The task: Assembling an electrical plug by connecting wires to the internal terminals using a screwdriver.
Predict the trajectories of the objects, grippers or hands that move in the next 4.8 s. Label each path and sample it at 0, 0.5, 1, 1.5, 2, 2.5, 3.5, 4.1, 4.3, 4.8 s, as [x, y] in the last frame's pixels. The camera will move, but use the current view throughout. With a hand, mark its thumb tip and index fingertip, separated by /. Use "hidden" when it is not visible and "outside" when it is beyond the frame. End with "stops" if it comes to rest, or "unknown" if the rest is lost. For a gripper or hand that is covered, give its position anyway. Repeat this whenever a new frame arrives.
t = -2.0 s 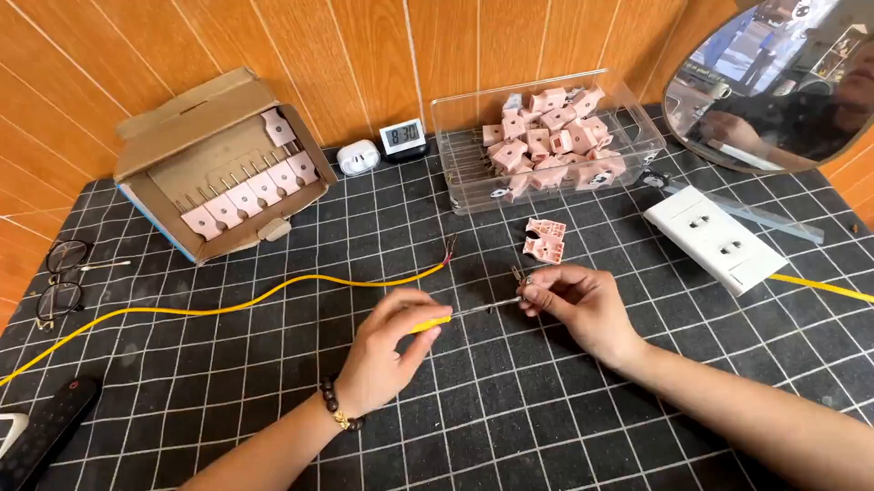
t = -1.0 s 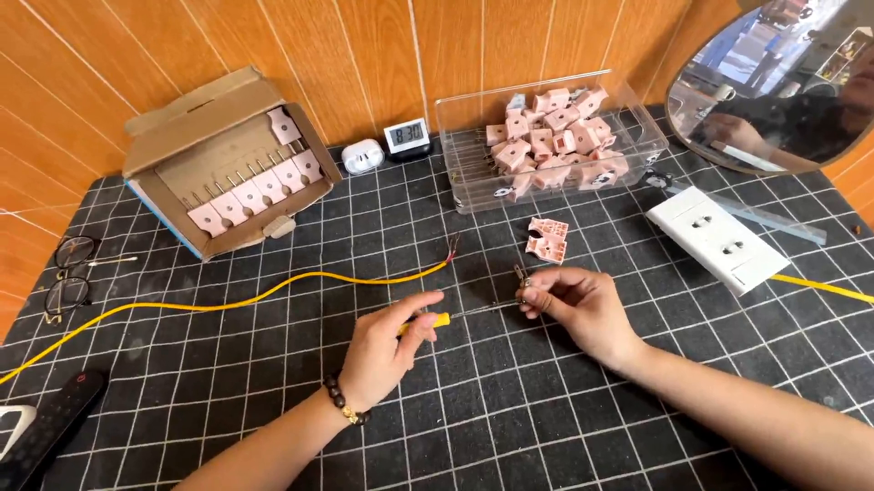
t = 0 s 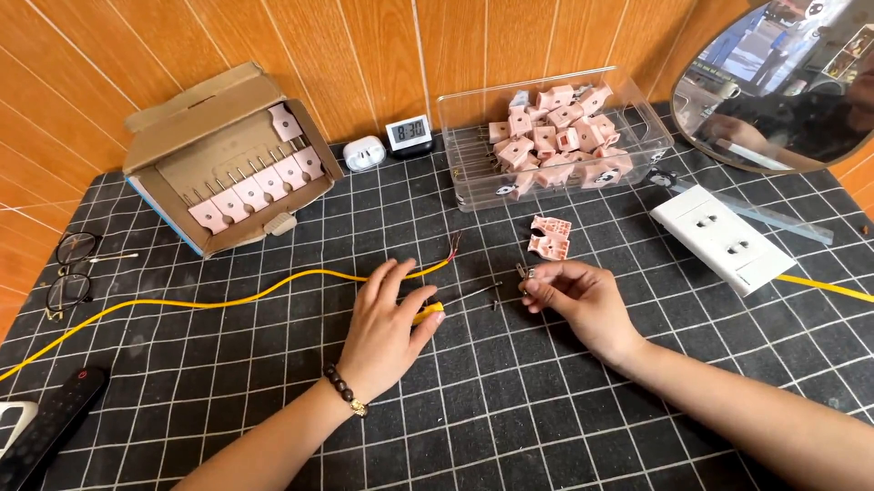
yellow-handled screwdriver: [434, 310] [452, 299] stops
yellow electrical cable: [287, 280] [288, 291] [307, 328] [312, 329] [313, 316] [312, 318] [317, 320] stops
metal plug prong: [527, 284] [514, 298] [495, 331] stops
left hand: [441, 316]/[430, 290] [432, 306]/[427, 282] [443, 335]/[465, 316] [451, 354]/[480, 336] [439, 342]/[470, 322] [445, 332]/[458, 311] [454, 339]/[467, 320] [455, 343]/[468, 323] [454, 341]/[467, 322] [452, 336]/[463, 316]
right hand: [536, 286]/[528, 279] [520, 308]/[515, 297] [514, 326]/[509, 308] [527, 317]/[517, 308] [530, 322]/[542, 328] [533, 306]/[525, 301] [527, 314]/[519, 307] [526, 316]/[521, 308] [524, 324]/[520, 317] [527, 335]/[521, 328]

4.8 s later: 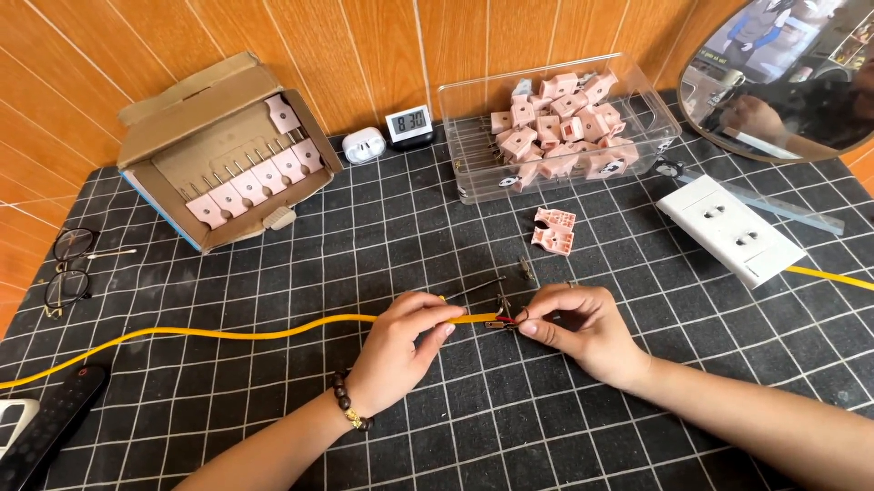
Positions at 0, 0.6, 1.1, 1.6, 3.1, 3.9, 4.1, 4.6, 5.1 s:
yellow electrical cable: [311, 323] [317, 317] [317, 314] [314, 316] [317, 335] [317, 335] [317, 333] [320, 334] [319, 345]
metal plug prong: [498, 325] [498, 325] [498, 325] [498, 325] [523, 301] stops
left hand: [451, 331]/[462, 311] [449, 330]/[460, 309] [445, 327]/[458, 304] [440, 325]/[456, 302] [459, 343]/[468, 327] [455, 351]/[469, 332] [455, 352]/[467, 331] [455, 355]/[470, 338] [436, 316]/[440, 296]
right hand: [527, 330]/[521, 322] [524, 326]/[522, 318] [527, 312]/[523, 308] [525, 321]/[522, 325] [535, 300]/[517, 291] [538, 302]/[526, 292] [536, 305]/[525, 295] [538, 300]/[524, 293] [540, 297]/[524, 295]

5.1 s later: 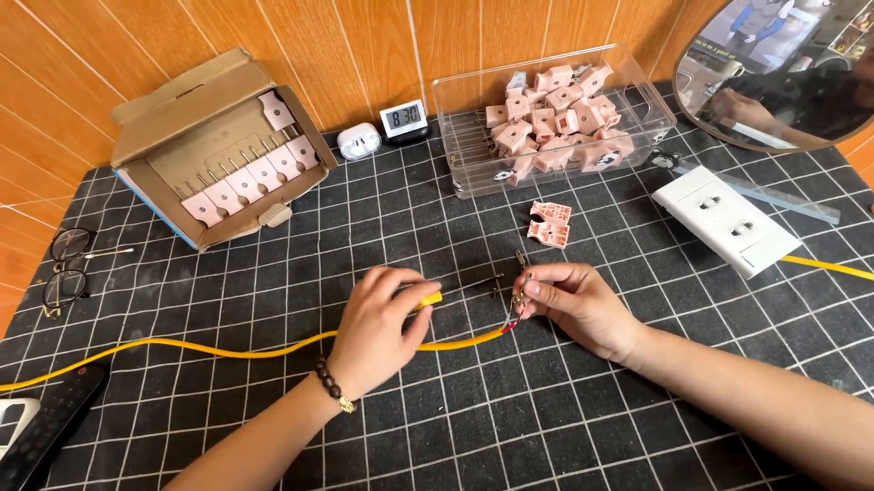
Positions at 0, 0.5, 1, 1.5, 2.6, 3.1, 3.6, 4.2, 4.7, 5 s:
yellow-handled screwdriver: [429, 299] [415, 289] [420, 310] [420, 312] [420, 319] [421, 309] [426, 304] [434, 358] [426, 347] [427, 351]
yellow electrical cable: [314, 340] [298, 348] [304, 343] [304, 345] [304, 342] [307, 341] stops
metal plug prong: [520, 296] [519, 296] [517, 298] [516, 299] [518, 292] [520, 294] [521, 286] [519, 288] [497, 259] [501, 263]
left hand: [430, 308]/[434, 288] [410, 294]/[411, 281] [416, 305]/[415, 298] [417, 299]/[417, 299] [440, 332]/[437, 290] [435, 320]/[432, 297] [441, 328]/[440, 300] [465, 351]/[453, 342] stops
right hand: [535, 287]/[519, 286] [533, 286]/[517, 288] [528, 290]/[512, 291] [524, 292]/[512, 297] [526, 285]/[513, 285] [528, 287]/[513, 286] [531, 281]/[518, 277] [533, 280]/[519, 278] [526, 293]/[520, 264] [536, 299]/[520, 270]

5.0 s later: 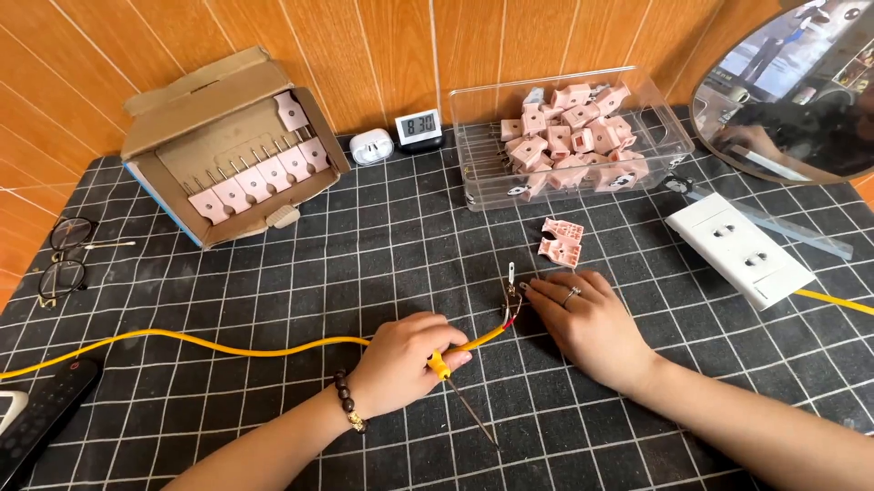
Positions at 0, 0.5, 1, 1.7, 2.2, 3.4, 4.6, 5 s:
yellow-handled screwdriver: [441, 368] [439, 370] [441, 375] [444, 378] [439, 364] [424, 316] [433, 324] [439, 323]
yellow electrical cable: [317, 344] [317, 344] [315, 345] [317, 344] [317, 331] [290, 335] [305, 331] [308, 328]
metal plug prong: [527, 284] [521, 297] [524, 306] [523, 307] [528, 308] [529, 313] stops
left hand: [470, 360]/[456, 349] [470, 362]/[457, 354] [470, 365]/[457, 356] [472, 367]/[463, 354] [460, 353]/[452, 342] [420, 325]/[421, 306] [434, 324]/[439, 317] [435, 346]/[441, 338]
right hand: [544, 318]/[530, 288] [536, 325]/[518, 299] [534, 312]/[523, 301] [542, 305]/[530, 299] [542, 301]/[522, 304] [540, 317]/[528, 308] stops

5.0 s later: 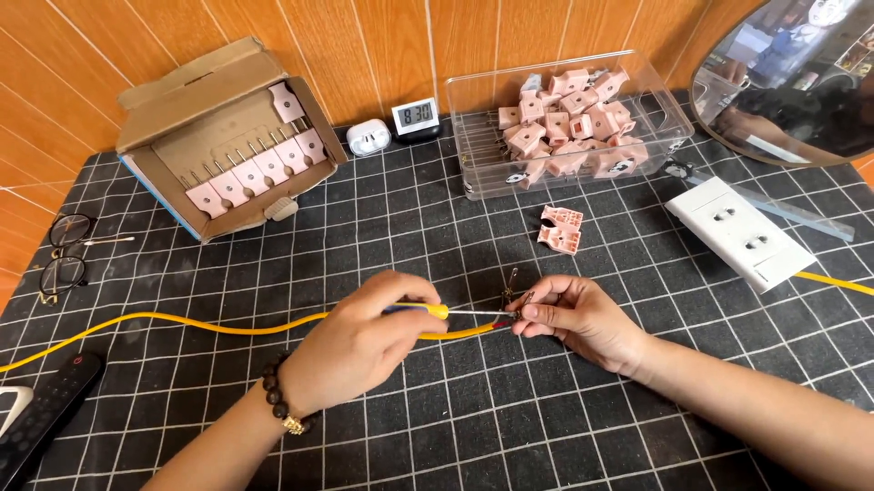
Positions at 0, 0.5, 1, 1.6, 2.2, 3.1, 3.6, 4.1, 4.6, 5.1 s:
yellow-handled screwdriver: [436, 311] [444, 317] [450, 328] [392, 271] stops
yellow electrical cable: [306, 319] [306, 318] [307, 320] [273, 330] [310, 319] [310, 315] [308, 317] [307, 322] [310, 330] [312, 344]
metal plug prong: [511, 284] [511, 286] [513, 287] [511, 287] [506, 290] [507, 286] [506, 281] [497, 266] [486, 264] [479, 261]
metal plug prong: [523, 304] [521, 307] [518, 308] [518, 303] [516, 313] [502, 300] [501, 296] [499, 280] [497, 276] [490, 269]
pink plug housing half: [559, 239] [559, 239] [559, 239] [559, 239] [559, 239] [534, 252] [542, 254] [526, 297] [520, 330] [518, 347]
left hand: [431, 334]/[437, 326] [443, 351]/[443, 328] [440, 355]/[448, 330] [401, 278]/[400, 264] [460, 351]/[459, 343] [457, 349]/[456, 342] [457, 347]/[460, 339] [458, 345]/[461, 328] [460, 343]/[462, 328] [462, 347]/[466, 336]
right hand: [533, 308]/[528, 303] [532, 310]/[524, 306] [532, 307]/[523, 308] [530, 302]/[523, 302] [525, 312]/[513, 309] [547, 272]/[529, 255] [542, 272]/[539, 232] [523, 321]/[518, 279] [515, 354]/[498, 316] [507, 367]/[497, 342]

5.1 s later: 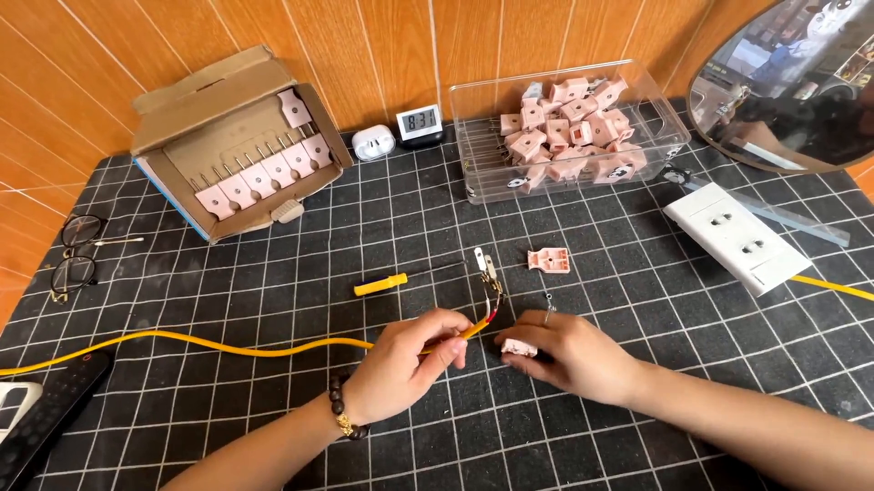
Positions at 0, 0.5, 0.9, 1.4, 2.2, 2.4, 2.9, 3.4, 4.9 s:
yellow electrical cable: [317, 344] [325, 344] [325, 349] [326, 352] [322, 369] [321, 378] [314, 391] [255, 389] [323, 371]
metal plug prong: [481, 263] [528, 313] [522, 313] [525, 312] [508, 331] [503, 354] [496, 365] [495, 361] hidden
metal plug prong: [492, 271] [539, 318] [533, 318] [539, 316] [530, 338] [521, 358] [513, 369] [513, 364] hidden
pink plug housing half: [519, 348] [531, 323] [527, 321] [529, 326] [515, 345] [510, 366] [503, 377] [504, 376] [522, 366]
pink plug housing half: [549, 259] [549, 259] [549, 259] [549, 259] [549, 259] [549, 259] [549, 259] [560, 259] [514, 353]
left hand: [464, 347]/[468, 336] [475, 365]/[496, 336] [473, 361]/[494, 337] [473, 359]/[495, 335] [486, 361]/[482, 339] [493, 364]/[500, 347] [487, 356]/[494, 314] [554, 280]/[560, 263] [512, 395]/[522, 350]
right hand: [508, 368]/[498, 343] [523, 339]/[505, 325] [515, 350]/[496, 327] [520, 319]/[498, 334] [509, 347]/[497, 364] [500, 375]/[497, 390] [490, 382]/[490, 402] [492, 379]/[488, 399] [513, 348]/[508, 376]

